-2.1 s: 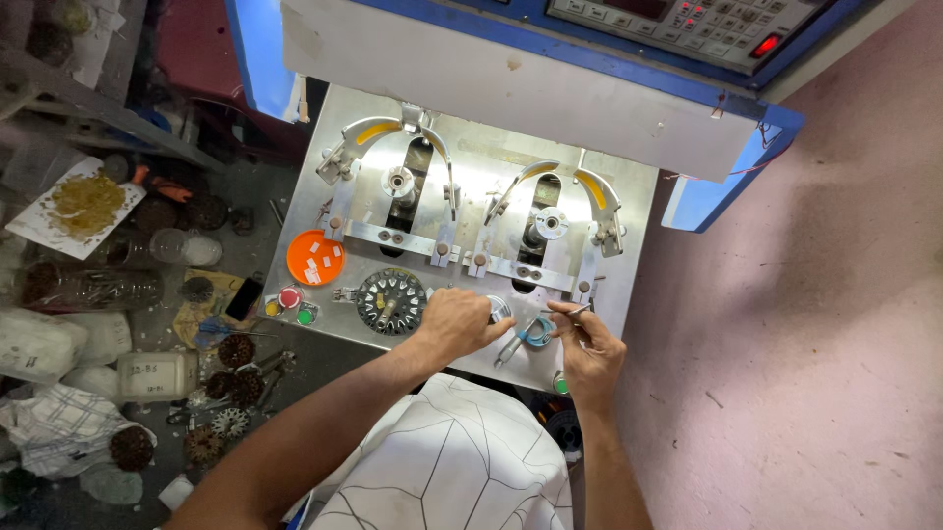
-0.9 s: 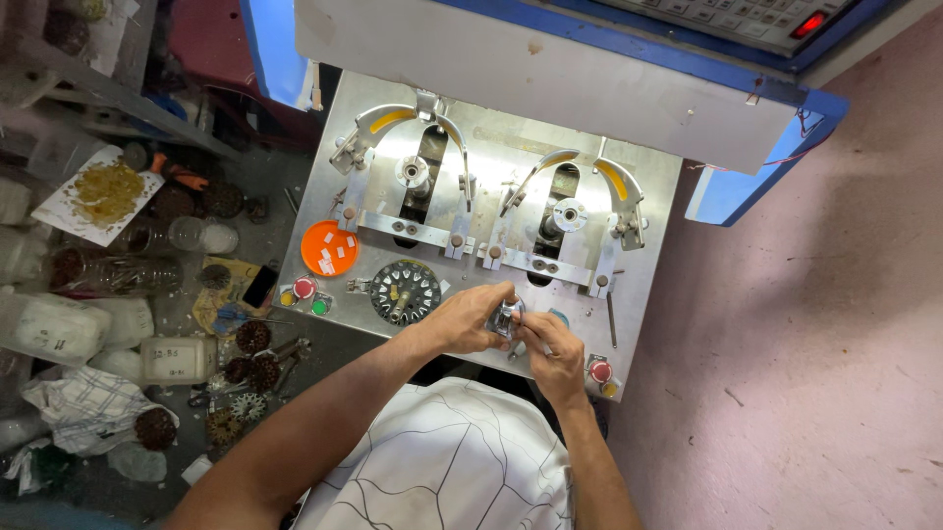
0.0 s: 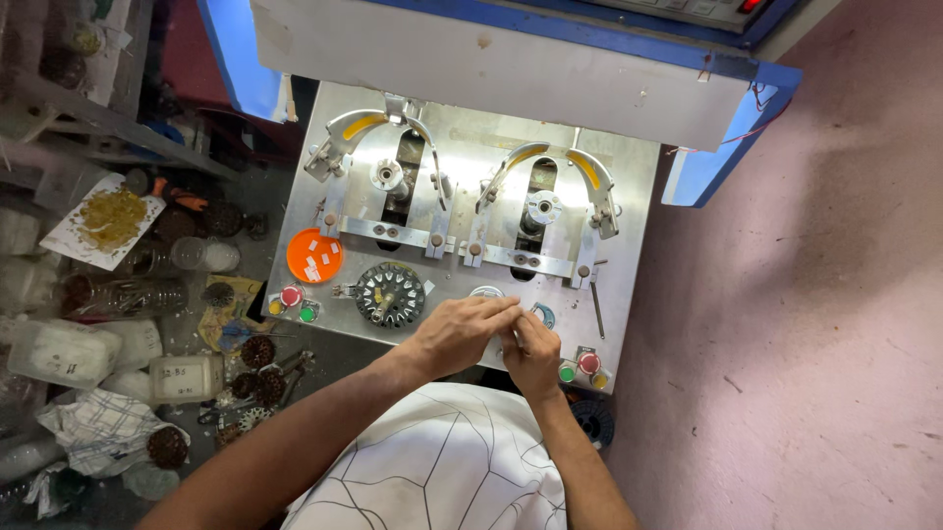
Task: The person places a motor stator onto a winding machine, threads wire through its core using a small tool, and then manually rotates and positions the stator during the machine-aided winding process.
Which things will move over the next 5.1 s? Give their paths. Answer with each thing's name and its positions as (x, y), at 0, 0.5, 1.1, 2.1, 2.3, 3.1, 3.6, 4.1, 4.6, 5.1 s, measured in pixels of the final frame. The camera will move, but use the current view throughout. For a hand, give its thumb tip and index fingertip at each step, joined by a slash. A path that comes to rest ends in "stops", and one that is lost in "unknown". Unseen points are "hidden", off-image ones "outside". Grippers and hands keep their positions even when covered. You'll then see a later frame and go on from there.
round steel guide fixture: (488, 299) (491, 319) (481, 319) (480, 323) (487, 325) (490, 314) (490, 311) (491, 314) (485, 291) (480, 303)
left hand: (491, 327)/(516, 308) (471, 353)/(517, 293) (462, 344)/(510, 312) (463, 347)/(502, 311) (483, 355)/(496, 308) (500, 338)/(480, 287) (498, 337)/(484, 301) (500, 342)/(483, 302) (502, 304)/(471, 289) (484, 329)/(492, 278)
right hand: (506, 324)/(508, 316) (527, 319)/(525, 305) (514, 338)/(506, 329) (514, 343)/(503, 327) (505, 335)/(511, 322) (511, 317)/(512, 304) (513, 315)/(507, 305) (504, 317)/(508, 311) (526, 317)/(534, 318) (498, 305)/(507, 304)

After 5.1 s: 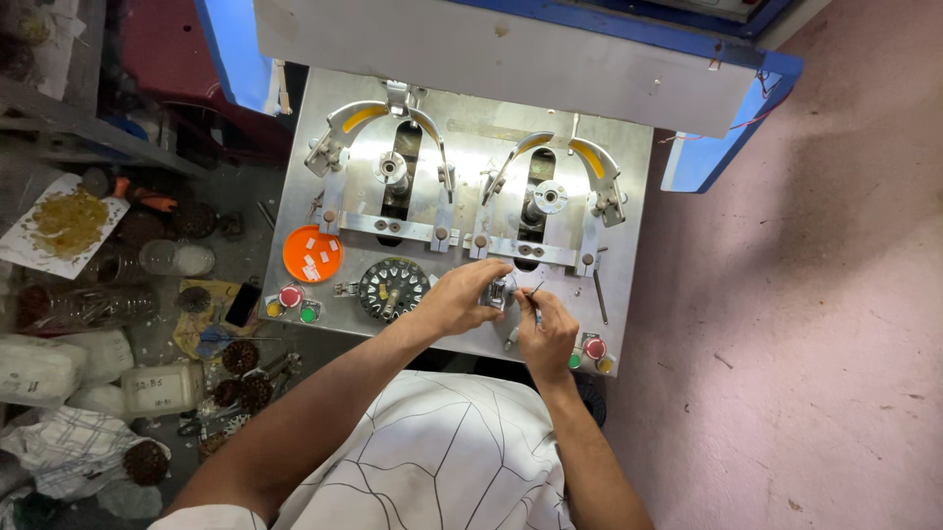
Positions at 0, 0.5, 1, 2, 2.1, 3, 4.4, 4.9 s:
metal Allen key: (532, 293) (558, 291) (526, 297) (552, 266) (550, 281) (531, 299) (574, 297) (535, 280)
left hand: (502, 317)/(510, 266) (505, 318)/(515, 263) (509, 311)/(508, 257) (516, 307)/(502, 252) (515, 301)/(495, 261) (499, 304)/(521, 269) (525, 311)/(477, 263) (520, 304)/(468, 260)
right hand: (517, 293)/(526, 292) (547, 296)/(551, 279) (518, 304)/(521, 281) (548, 273)/(553, 263) (542, 280)/(547, 273) (521, 295)/(520, 290) (560, 295)/(563, 286) (524, 277)/(520, 267)

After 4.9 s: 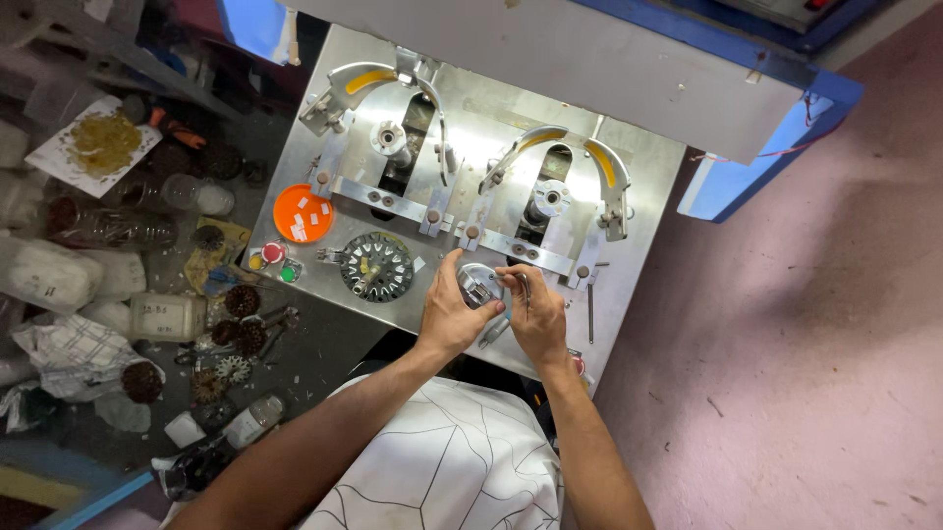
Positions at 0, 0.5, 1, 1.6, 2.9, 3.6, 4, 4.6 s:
metal Allen key: (520, 284) (495, 293) (503, 276) (501, 288) (583, 277) (502, 305) (506, 301) (504, 297)
left hand: (501, 306)/(457, 252) (498, 310)/(464, 257) (497, 318)/(471, 261) (500, 318)/(476, 267) (509, 309)/(459, 308) (456, 326)/(491, 285) (464, 326)/(489, 280) (465, 326)/(487, 281)
right hand: (509, 279)/(507, 268) (483, 293)/(492, 289) (507, 285)/(490, 280) (483, 295)/(493, 284) (546, 288)/(550, 268) (496, 306)/(496, 300) (497, 301)/(498, 290) (498, 299)/(500, 292)

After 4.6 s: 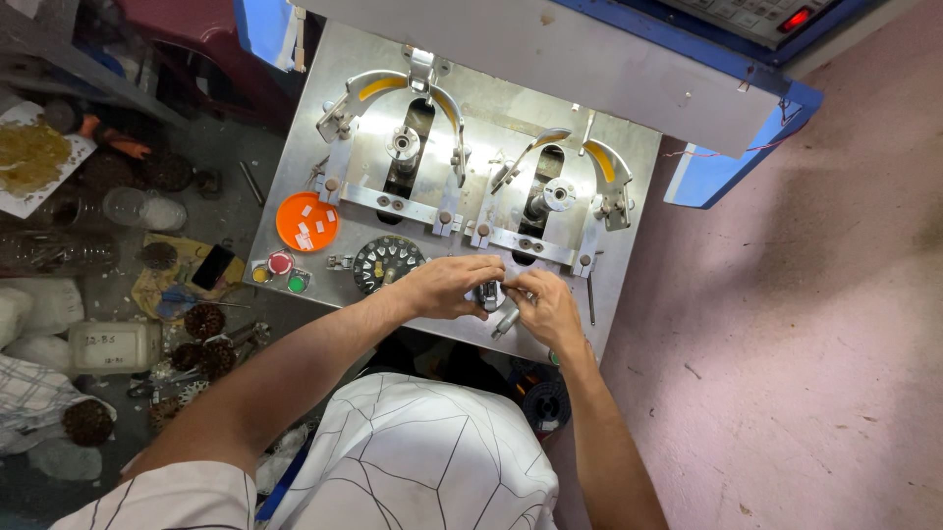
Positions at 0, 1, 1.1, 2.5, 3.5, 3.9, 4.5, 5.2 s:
round steel guide fixture: (488, 293) (498, 278) (497, 277) (491, 267) (488, 275) (498, 277) stops
metal Allen key: (514, 289) (525, 272) (525, 270) (524, 261) (562, 262) (548, 288) (544, 276) (521, 284)
left hand: (480, 318)/(500, 274) (495, 297)/(506, 249) (493, 294)/(509, 248) (510, 292)/(487, 247) (510, 286)/(468, 287) (499, 308)/(505, 254) (503, 309)/(511, 260) (497, 309)/(515, 267)
right hand: (509, 290)/(510, 284) (516, 276)/(512, 266) (513, 273)/(510, 266) (520, 262)/(515, 252) (568, 264)/(569, 255) (535, 283)/(536, 274) (533, 284)/(541, 271) (514, 287)/(515, 282)

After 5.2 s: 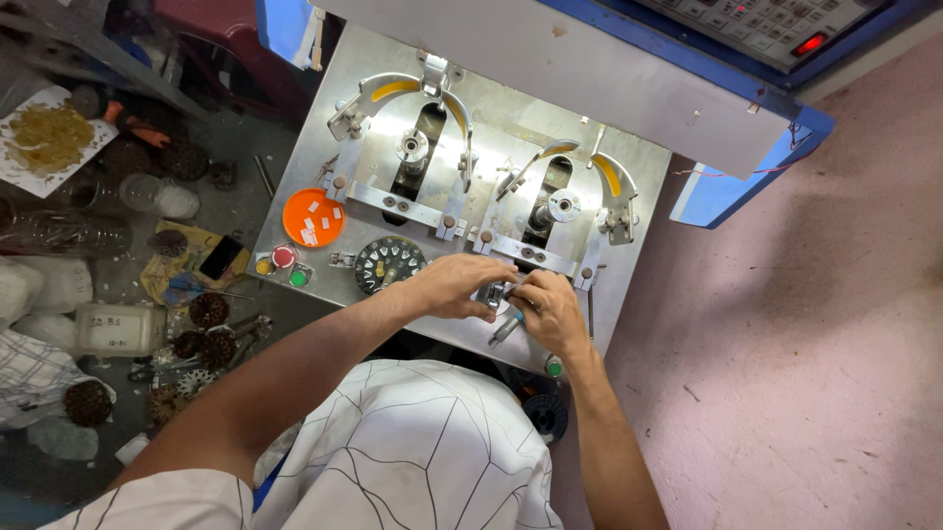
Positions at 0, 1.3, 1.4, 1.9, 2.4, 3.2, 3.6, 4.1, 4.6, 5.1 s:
round steel guide fixture: (494, 293) (496, 284) (494, 288) (489, 302) (492, 297) (483, 318) (588, 235) hidden hidden hidden
metal Allen key: (517, 297) (532, 320) (525, 316) (516, 307) (519, 307) (562, 310) stops
left hand: (493, 321)/(514, 280) (520, 299)/(493, 262) (506, 320)/(496, 264) (484, 332)/(509, 285) (495, 328)/(512, 275) (479, 296)/(465, 295) (613, 244)/(571, 182) (552, 108)/(539, 96) (555, 116)/(545, 107) (561, 107)/(552, 101)
right hand: (512, 300)/(514, 295) (524, 320)/(523, 308) (519, 316)/(520, 306) (511, 307)/(513, 302) (520, 306)/(522, 303) (516, 315)/(502, 319) (604, 240)/(597, 226) (627, 126)/(624, 129) (619, 121)/(618, 128) (615, 110)/(616, 115)

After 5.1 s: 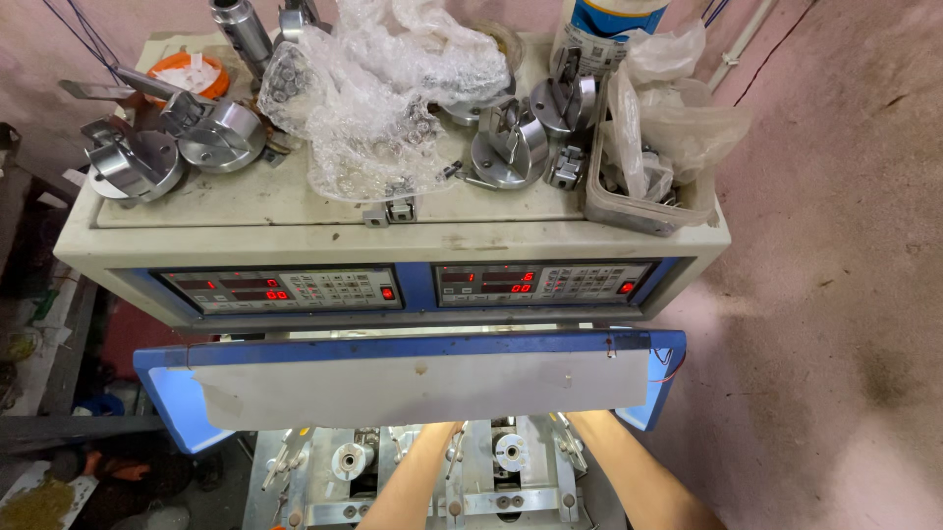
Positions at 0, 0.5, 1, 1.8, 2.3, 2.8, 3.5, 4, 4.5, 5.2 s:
left hand: (480, 364)/(472, 357) (478, 360)/(471, 355) (472, 367)/(466, 364) (463, 511)/(461, 499) outside (430, 447)/(445, 428) (469, 358)/(474, 334) (445, 333)/(444, 309) (456, 354)/(460, 333) (474, 371)/(472, 366)
right hand: (524, 350)/(528, 346) (533, 357)/(537, 353) (532, 345)/(537, 340) outside/(620, 524) outside (619, 464)/(613, 449) (553, 377)/(557, 373) (622, 514)/(611, 509) outside outside

